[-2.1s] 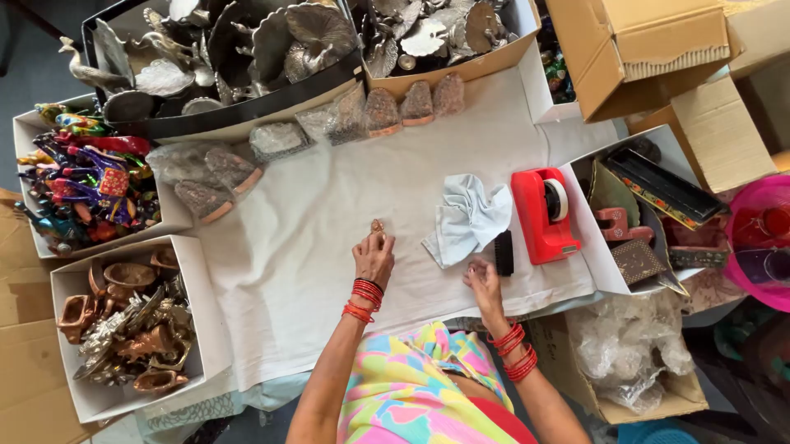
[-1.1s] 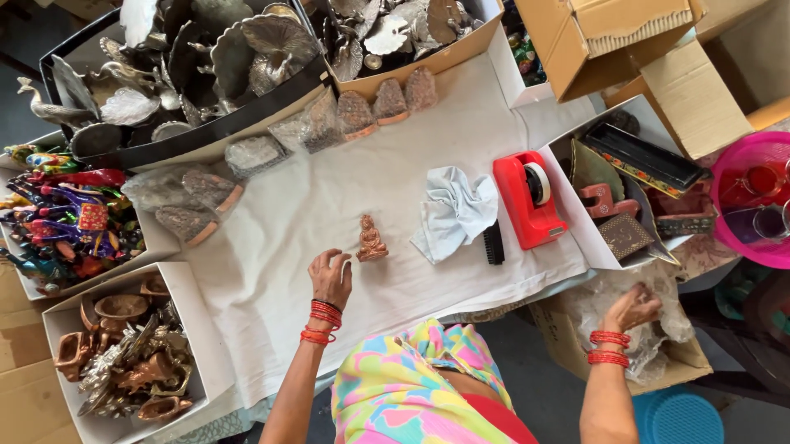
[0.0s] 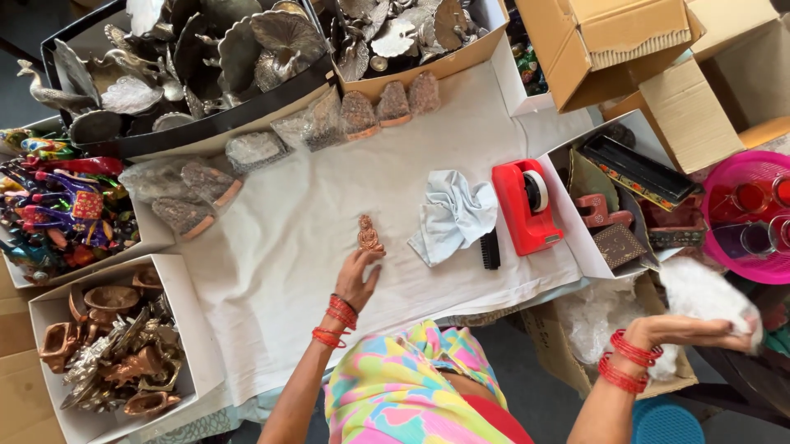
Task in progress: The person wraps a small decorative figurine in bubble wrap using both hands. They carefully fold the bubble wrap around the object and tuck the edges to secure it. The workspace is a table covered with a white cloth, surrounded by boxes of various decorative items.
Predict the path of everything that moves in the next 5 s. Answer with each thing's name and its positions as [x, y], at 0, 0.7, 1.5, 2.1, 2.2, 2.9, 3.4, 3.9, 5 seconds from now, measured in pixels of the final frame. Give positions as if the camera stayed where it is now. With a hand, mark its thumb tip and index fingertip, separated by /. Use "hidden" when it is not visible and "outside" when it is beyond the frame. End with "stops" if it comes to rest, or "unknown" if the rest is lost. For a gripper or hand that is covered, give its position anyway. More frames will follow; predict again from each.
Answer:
clear bubble wrap sheet: [709, 300] [399, 240] [341, 206] [351, 245] [350, 243] [357, 240] [354, 247] [297, 261] [313, 266]
left hand: [376, 267]/[375, 258] [365, 255]/[357, 247] [316, 263]/[316, 254] [331, 272]/[321, 266] [331, 272]/[323, 265] [324, 274]/[321, 280] [329, 282]/[327, 280] [287, 272]/[285, 261] [349, 275]/[342, 263]
right hand: [730, 323]/[749, 324] [451, 224]/[450, 222] [430, 218]/[423, 220] [438, 229]/[413, 238] [438, 218]/[412, 231] [406, 218]/[408, 216] [457, 246]/[466, 230] [574, 300]/[581, 294] [581, 263]/[573, 244]

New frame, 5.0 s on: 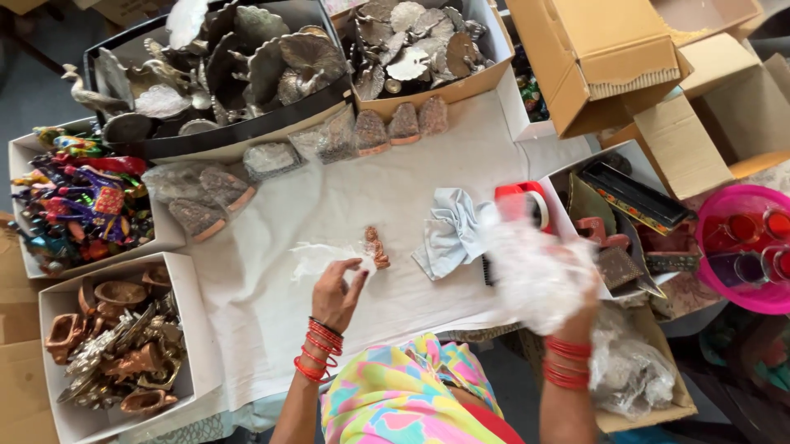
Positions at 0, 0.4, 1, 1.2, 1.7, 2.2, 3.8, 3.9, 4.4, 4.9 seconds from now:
clear bubble wrap sheet: [331, 261] [346, 263] [327, 266] [330, 266] [348, 281] [306, 252] [123, 360] [127, 358] [142, 345] [139, 361]
clear bubble wrap sheet: [537, 269] [408, 305] [379, 274] [383, 286] [400, 293] [303, 272] [110, 391] [112, 385] [127, 373] [133, 381]
crumpled bubble wrap piece: hidden hidden hidden hidden hidden hidden hidden [615, 277] [434, 262] [390, 247]
left hand: [364, 272]/[358, 261] [365, 292]/[370, 275] [303, 279]/[301, 263] [301, 280]/[309, 262] [333, 287]/[338, 282] [263, 287]/[238, 277] [182, 377]/[169, 380] [182, 375]/[179, 379] [192, 348]/[194, 351] [195, 361]/[199, 360]
right hand: [589, 271]/[581, 254] [447, 238]/[434, 240] [465, 235]/[456, 230] [474, 240]/[464, 247] [500, 298]/[500, 308] [591, 292]/[618, 294] unknown

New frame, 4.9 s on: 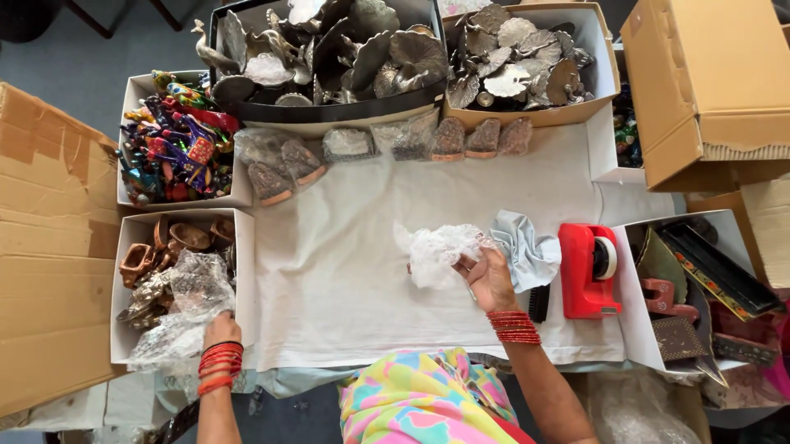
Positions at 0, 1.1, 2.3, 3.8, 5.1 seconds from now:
clear bubble wrap sheet: [188, 306] [192, 339] stops
clear bubble wrap sheet: [179, 323] [187, 353] stops
crumpled bubble wrap piece: [441, 253] [421, 246] [458, 225] [440, 231] [438, 225]
left hand: [232, 319]/[235, 318] [360, 240]/[406, 243] [363, 247]/[379, 240] [416, 238]/[405, 235] [420, 268]/[428, 247]
right hand: [482, 246]/[475, 238] [476, 239]/[476, 230] [491, 232]/[489, 211] [468, 232]/[458, 227] [507, 234]/[471, 215]

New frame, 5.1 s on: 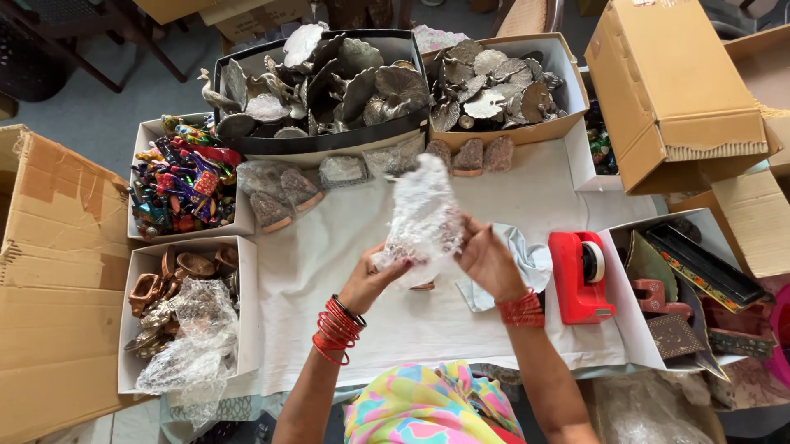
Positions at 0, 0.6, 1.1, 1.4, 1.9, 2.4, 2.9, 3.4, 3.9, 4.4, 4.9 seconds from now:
crumpled bubble wrap piece: [422, 222] [396, 237] [398, 241] [403, 226] [397, 233] [411, 261] [428, 225] [410, 224] [420, 235] [451, 224] [496, 212]
left hand: [407, 262]/[415, 244] [397, 249]/[396, 226] [402, 259]/[394, 240] [410, 266]/[404, 243] [396, 258]/[401, 255] [379, 295]/[373, 275] [362, 284]/[355, 255] [318, 243]/[318, 236] [319, 247]/[306, 240] [310, 239]/[307, 233] [323, 229]/[339, 223]
right hand: [485, 224]/[453, 212] [438, 251]/[446, 233] [439, 250]/[445, 231] [446, 239]/[454, 221] [459, 234]/[458, 213] [440, 258]/[445, 242] [484, 219]/[471, 211] [464, 226]/[478, 229] [488, 223]/[484, 224] [542, 208]/[542, 208] [516, 223]/[520, 213]

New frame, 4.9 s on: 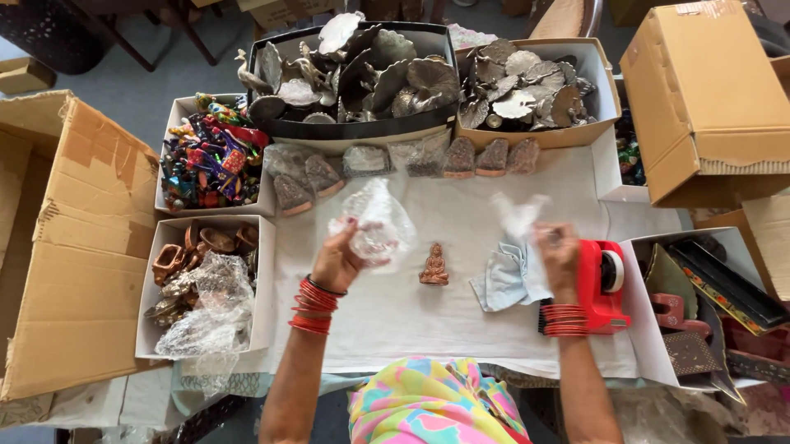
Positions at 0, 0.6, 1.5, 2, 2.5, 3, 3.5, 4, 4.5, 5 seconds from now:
crumpled bubble wrap piece: [518, 220] [427, 254] [434, 268] [442, 263] [442, 280] [444, 281] [451, 288] [436, 309] [422, 291] [454, 308]
small torn bubble wrap piece: [374, 224] [395, 241] [415, 236] [426, 234] [391, 231] [418, 233] [417, 254] [370, 261] [338, 255] [338, 255]
left hand: [346, 220]/[362, 216] [379, 242]/[375, 241] [426, 259]/[429, 249] [399, 244]/[394, 235] [390, 237]/[400, 238] [389, 253]/[392, 236] [413, 297]/[413, 291] [401, 274]/[408, 270] [407, 284]/[415, 283] [436, 305]/[436, 269]
right hand: [538, 232]/[543, 222] [461, 248]/[451, 246] [451, 260]/[454, 252] [488, 241]/[481, 242] [448, 290]/[439, 287] [463, 275]/[458, 271] [469, 269]/[461, 261] [439, 313]/[454, 262] [440, 298]/[444, 285] [462, 274]/[454, 273]

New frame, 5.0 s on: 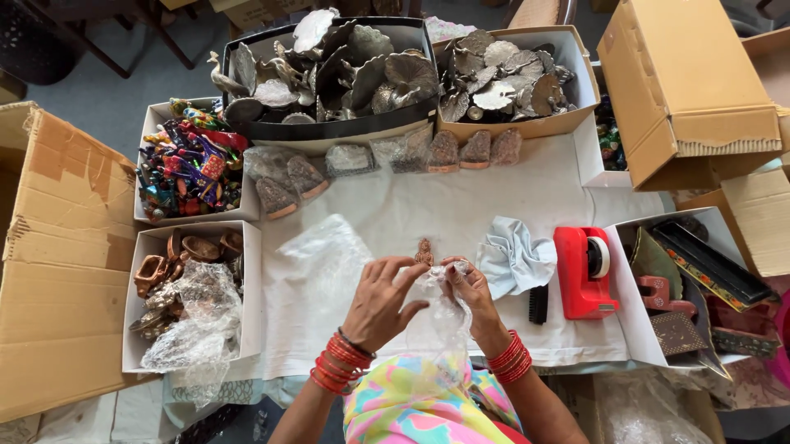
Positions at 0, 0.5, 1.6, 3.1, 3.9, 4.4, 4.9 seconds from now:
small copper Buddha figurine: [425, 254] [425, 254] [425, 254] [422, 254] [482, 221] stops
crumpled bubble wrap piece: [444, 302] [443, 296] [433, 268] [409, 309] [424, 307] [410, 307] [404, 320]
small torn bubble wrap piece: [328, 257] hidden hidden [294, 243] [380, 263] [399, 269] [397, 278]
left hand: [425, 301]/[423, 265] [425, 293]/[421, 277] [421, 289]/[412, 280] [290, 259]/[286, 253] [396, 283]/[383, 266] [371, 279]/[368, 274] [369, 307]/[357, 299]
right hand: [451, 268]/[443, 267] [456, 282]/[443, 255] [464, 261]/[464, 253] [416, 267]/[416, 249] [440, 264]/[422, 259] [440, 278]/[421, 275] [434, 288]/[418, 286]

